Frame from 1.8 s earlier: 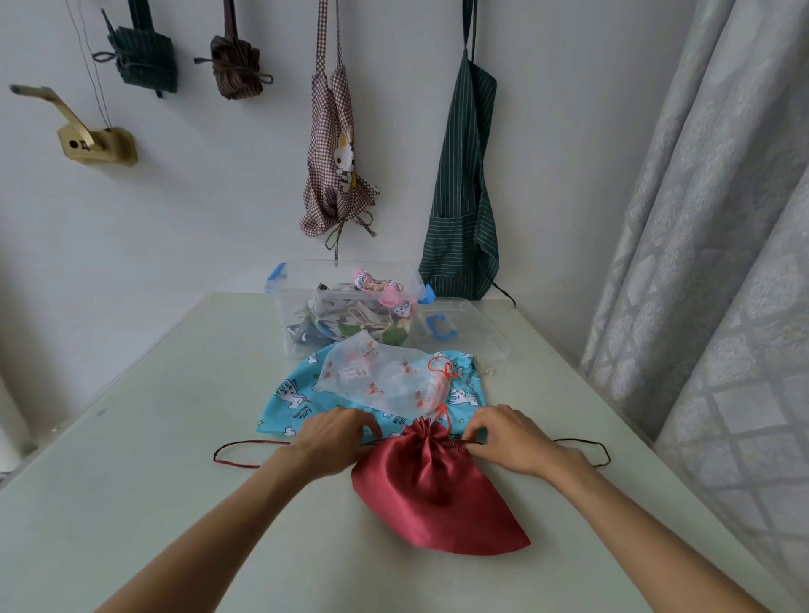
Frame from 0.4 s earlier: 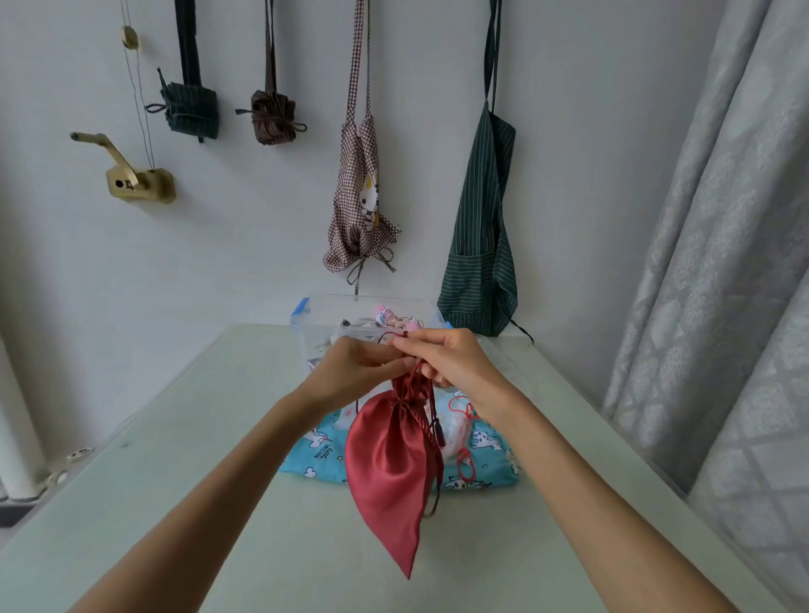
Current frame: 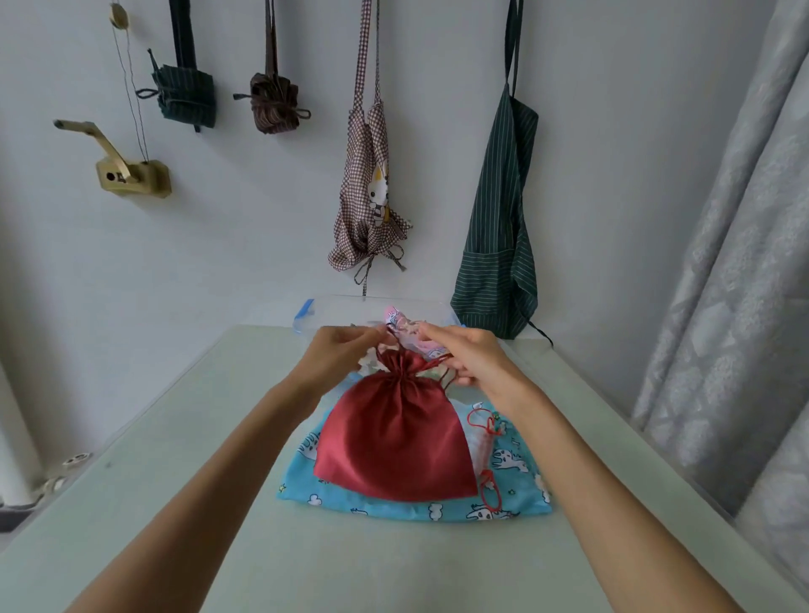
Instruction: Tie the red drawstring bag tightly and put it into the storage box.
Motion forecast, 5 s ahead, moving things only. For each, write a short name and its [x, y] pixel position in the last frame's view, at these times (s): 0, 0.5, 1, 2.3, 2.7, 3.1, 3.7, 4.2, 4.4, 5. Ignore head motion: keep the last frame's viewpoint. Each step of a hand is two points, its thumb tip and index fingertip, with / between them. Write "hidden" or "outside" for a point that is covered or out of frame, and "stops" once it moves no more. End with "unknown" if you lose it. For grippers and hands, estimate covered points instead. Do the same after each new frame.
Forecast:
red satin drawstring bag: [397, 436] [374, 411] [376, 488] [399, 477] [398, 466] [396, 464] [398, 467] [401, 476] [405, 466] [399, 459]
left hand: [385, 325]/[399, 339] [349, 315]/[362, 317] [410, 449]/[413, 469] [411, 420]/[424, 430] [406, 426]/[413, 420] [402, 424]/[409, 418] [404, 398]/[404, 388] [405, 407]/[408, 396] [403, 401]/[408, 397] [394, 396]/[396, 397]
right hand: [417, 323]/[413, 337] [412, 392]/[410, 397] [421, 453]/[452, 484] [444, 399]/[438, 421] [427, 396]/[413, 418] [408, 424]/[397, 426] [405, 408]/[395, 413] [409, 412]/[402, 416] [418, 395]/[415, 403] [439, 377]/[449, 404]

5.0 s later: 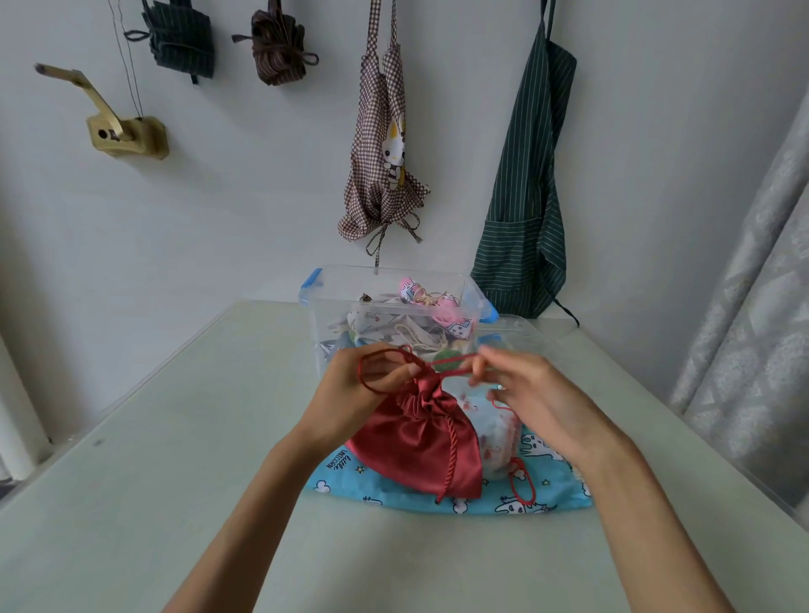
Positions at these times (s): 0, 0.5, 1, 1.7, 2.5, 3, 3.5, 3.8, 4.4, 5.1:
red satin drawstring bag: [421, 442] [417, 438] [411, 424] [409, 417] [426, 453] [515, 501] [515, 492] [489, 477] [453, 431] [436, 437]
left hand: [415, 370]/[417, 372] [407, 370]/[411, 372] [388, 351]/[398, 354] [377, 357]/[392, 365] [416, 418]/[429, 435] [498, 477]/[502, 512] [485, 442]/[501, 489] [444, 410]/[440, 455] [422, 371]/[433, 375] [427, 402]/[434, 390]
right hand: [469, 348]/[482, 380] [529, 319]/[536, 348] [481, 347]/[487, 369] [459, 391]/[469, 419] [476, 428]/[485, 460] [500, 332]/[515, 374] [454, 380]/[452, 365] [451, 434]/[427, 411] [452, 379]/[446, 375] [430, 399]/[418, 391]

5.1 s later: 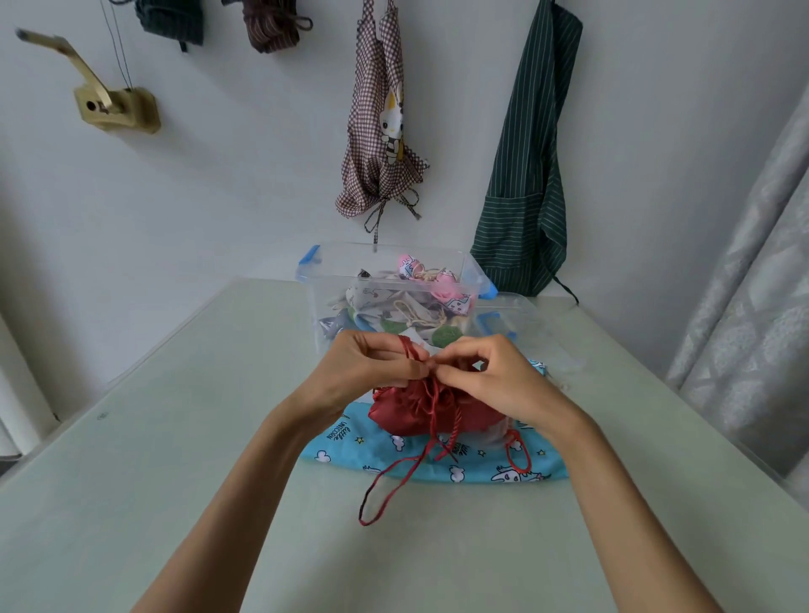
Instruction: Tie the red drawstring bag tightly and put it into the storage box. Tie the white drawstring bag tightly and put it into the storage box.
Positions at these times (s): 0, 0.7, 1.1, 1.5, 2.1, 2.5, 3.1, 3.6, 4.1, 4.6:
red satin drawstring bag: [434, 408] [434, 417] [437, 397] [456, 395] [468, 423] [443, 440] [462, 185] [379, 260] [385, 261] [385, 261]
white translucent drawstring bag: [483, 435] [483, 435] [483, 435] [483, 435] [483, 435] [483, 435] [483, 435] [483, 435] [483, 435] [442, 366]
left hand: [425, 374]/[432, 362] [421, 346]/[419, 341] [402, 333]/[407, 322] [398, 352]/[402, 352] [392, 361]/[378, 348] [416, 379]/[428, 365] [426, 155]/[428, 149] [353, 246]/[368, 231] [362, 244]/[363, 231] [455, 423]/[459, 399]
right hand: [428, 372]/[416, 363] [422, 346]/[408, 362] [443, 331]/[442, 333] [462, 327]/[461, 343] [464, 398]/[465, 388] [447, 394]/[447, 355] [463, 190]/[468, 175] [388, 269]/[389, 281] [421, 260]/[410, 252] [503, 397]/[496, 384]

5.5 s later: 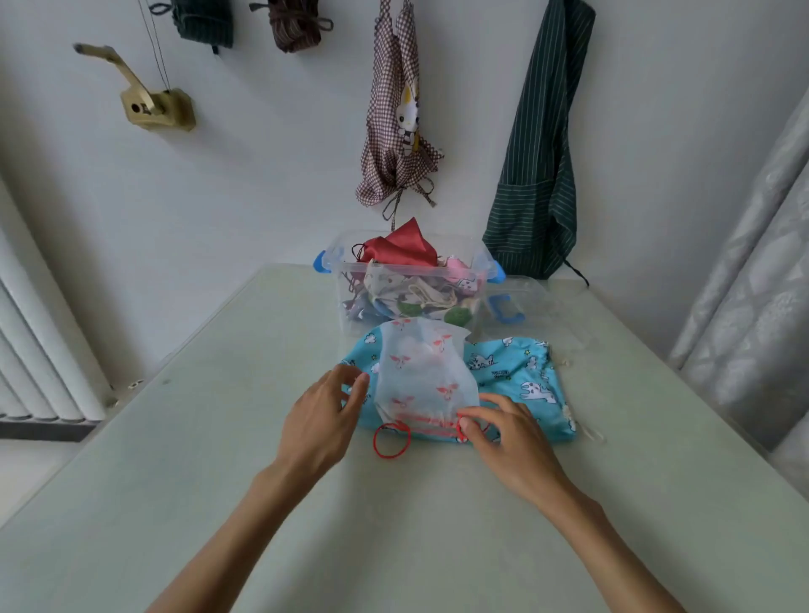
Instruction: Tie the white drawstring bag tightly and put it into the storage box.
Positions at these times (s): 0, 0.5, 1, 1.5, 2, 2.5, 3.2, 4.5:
white translucent drawstring bag: [423, 375] [428, 386] [429, 395] [428, 390] [428, 391] [430, 391] [430, 389] [407, 367]
left hand: [367, 374]/[367, 378] [394, 429]/[397, 439] [347, 408]/[343, 440] [342, 405]/[331, 391] [384, 425]/[386, 441] [354, 421]/[361, 425] [382, 406]/[394, 419] [385, 297]/[404, 303]
right hand: [462, 421]/[453, 409] [462, 431]/[473, 404] [506, 415]/[506, 436] [533, 415]/[539, 397] [455, 444]/[455, 432] [481, 445]/[487, 456] [437, 445]/[449, 461] [412, 384]/[415, 407]

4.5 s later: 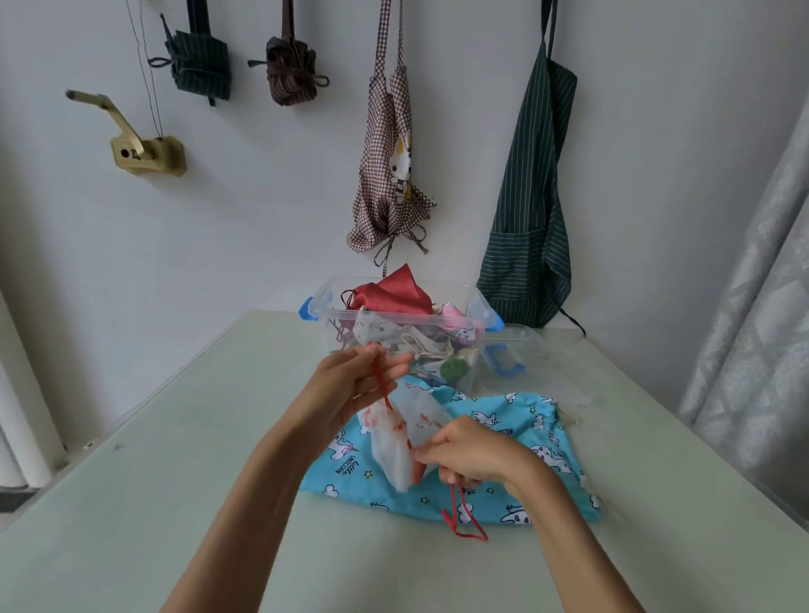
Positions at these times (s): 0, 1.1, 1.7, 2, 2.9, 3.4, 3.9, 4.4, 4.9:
white translucent drawstring bag: [402, 430] [424, 446] [419, 430] [422, 432] [429, 437] [427, 426] [423, 404] [439, 410] [431, 454]
left hand: [378, 349]/[399, 355] [440, 397]/[443, 436] [426, 403]/[434, 396] [425, 415]/[435, 406] [428, 392]/[426, 377] [416, 385]/[419, 372] [348, 344]/[366, 341] [359, 341]/[377, 340] [387, 344]/[407, 360]
right hand: [407, 450]/[412, 480] [446, 443]/[433, 418] [448, 434]/[441, 430] [440, 407]/[423, 400] [420, 393]/[405, 402] [443, 367]/[462, 398] [475, 368]/[505, 403] [501, 344]/[513, 373] [403, 416]/[413, 425]

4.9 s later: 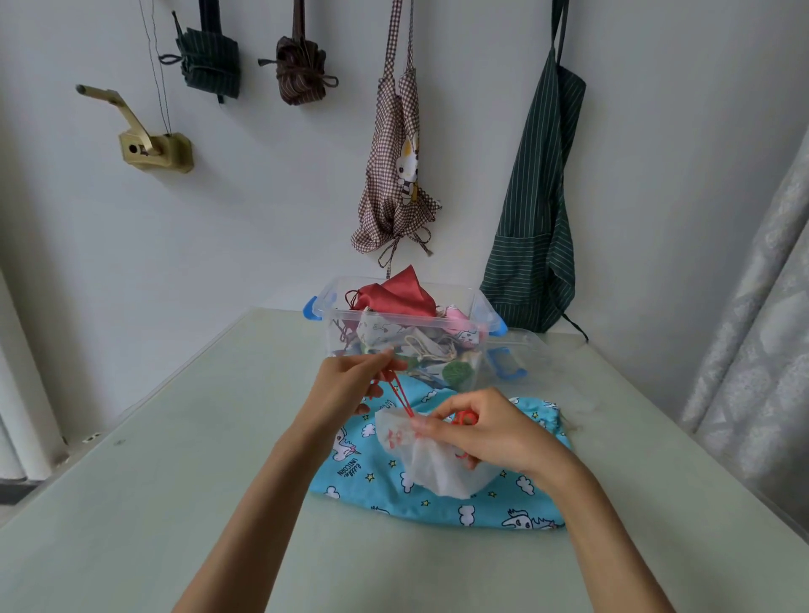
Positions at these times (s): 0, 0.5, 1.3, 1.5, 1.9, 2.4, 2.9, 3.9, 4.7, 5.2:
white translucent drawstring bag: [434, 456] [426, 465] [424, 444] [435, 444] [447, 466] [451, 469] [449, 445] [450, 453] [445, 443] [449, 422]
left hand: [391, 345]/[411, 361] [409, 398]/[408, 420] [401, 357]/[415, 368] [405, 360]/[422, 378] [441, 413]/[449, 430] [444, 406]/[443, 447] [434, 388]/[441, 407] [427, 412]/[413, 394] [435, 381]/[416, 383] [412, 372]/[410, 368]
right hand: [407, 418]/[416, 427] [412, 421]/[444, 448] [423, 433]/[426, 442] [426, 422]/[439, 449] [469, 376]/[485, 415] [448, 400]/[428, 398] [469, 370]/[460, 391] [430, 413]/[426, 413] [429, 390]/[418, 393] [457, 378]/[454, 375]

